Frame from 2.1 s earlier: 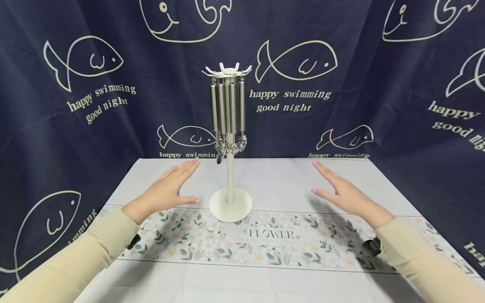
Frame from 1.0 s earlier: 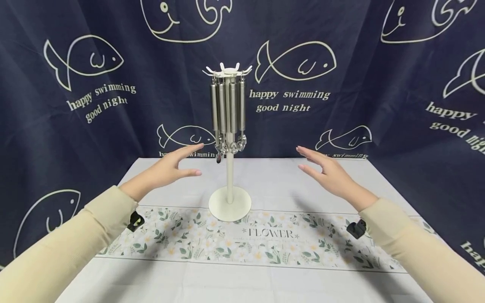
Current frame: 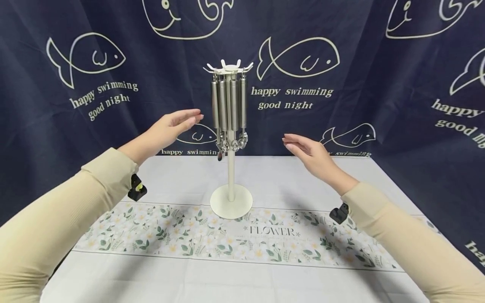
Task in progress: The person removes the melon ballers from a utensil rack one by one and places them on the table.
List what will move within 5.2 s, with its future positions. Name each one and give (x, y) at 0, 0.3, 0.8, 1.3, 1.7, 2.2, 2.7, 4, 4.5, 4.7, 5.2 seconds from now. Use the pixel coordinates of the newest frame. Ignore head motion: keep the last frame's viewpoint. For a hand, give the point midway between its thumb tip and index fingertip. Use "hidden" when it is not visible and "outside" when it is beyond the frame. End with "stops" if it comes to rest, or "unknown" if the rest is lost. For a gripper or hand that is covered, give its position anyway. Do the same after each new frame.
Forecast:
steel melon baller: hidden hidden hidden hidden hidden (244, 109) (246, 108) (267, 106) (272, 112) (274, 116) (276, 124)
left hand: (202, 116) (204, 101) (207, 75) (212, 61) (216, 62) (217, 62) (218, 62) (218, 61) (217, 62) (215, 63) (214, 66)
right hand: (290, 141) (285, 140) (278, 132) (266, 121) (257, 113) (250, 105) (249, 105) (269, 106) (275, 113) (277, 116) (278, 125)

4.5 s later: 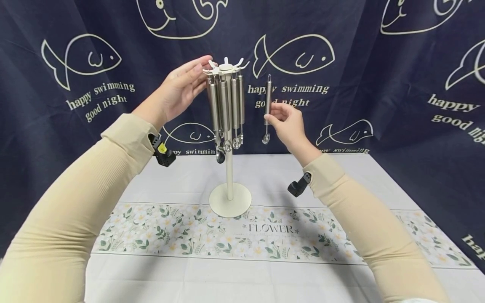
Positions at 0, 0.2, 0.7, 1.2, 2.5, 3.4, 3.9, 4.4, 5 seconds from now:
steel melon baller: (268, 109) (270, 114) (272, 122) (273, 130) (268, 164) (268, 178) (266, 181) stops
right hand: (271, 111) (272, 114) (274, 123) (276, 131) (272, 163) (273, 176) (272, 179) stops

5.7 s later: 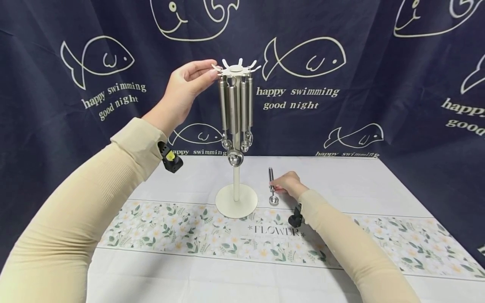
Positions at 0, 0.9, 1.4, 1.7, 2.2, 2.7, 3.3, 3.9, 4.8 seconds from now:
steel melon baller: hidden hidden hidden (250, 110) (250, 110) (251, 110) (252, 103) (258, 100) (267, 112)
right hand: (279, 184) (281, 155) (272, 135) (265, 120) (256, 108) (253, 108) (257, 102) (264, 101) (272, 114)

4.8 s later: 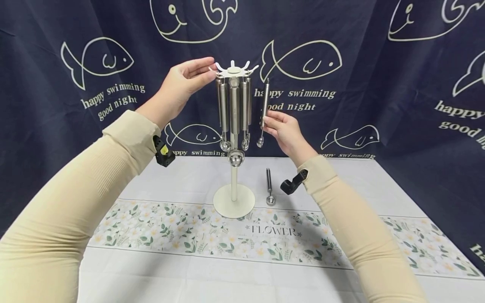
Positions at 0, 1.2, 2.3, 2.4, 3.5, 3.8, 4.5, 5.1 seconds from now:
steel melon baller: (264, 113) (271, 134) (277, 151) (278, 152) (283, 179) (283, 182) (281, 186) (280, 187)
right hand: (269, 115) (276, 136) (282, 153) (283, 154) (288, 178) (287, 181) (285, 185) (287, 187)

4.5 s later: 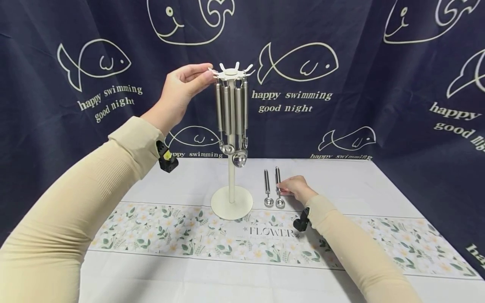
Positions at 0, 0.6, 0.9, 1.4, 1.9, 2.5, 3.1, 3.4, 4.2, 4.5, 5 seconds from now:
right hand: (283, 186) (284, 188) (285, 188) (285, 187) (285, 186) (284, 177) (279, 151) (273, 144) (250, 117) (247, 116) (250, 110)

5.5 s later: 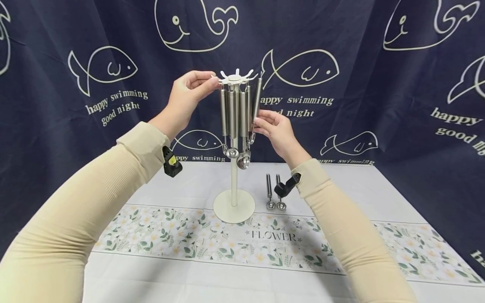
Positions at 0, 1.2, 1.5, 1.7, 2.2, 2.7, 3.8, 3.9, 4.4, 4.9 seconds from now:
steel melon baller: (255, 109) (273, 131) (277, 136) (278, 141) (285, 153) (291, 170) (292, 189) (291, 190) stops
right hand: (259, 116) (276, 136) (280, 141) (282, 145) (289, 157) (296, 172) (298, 190) stops

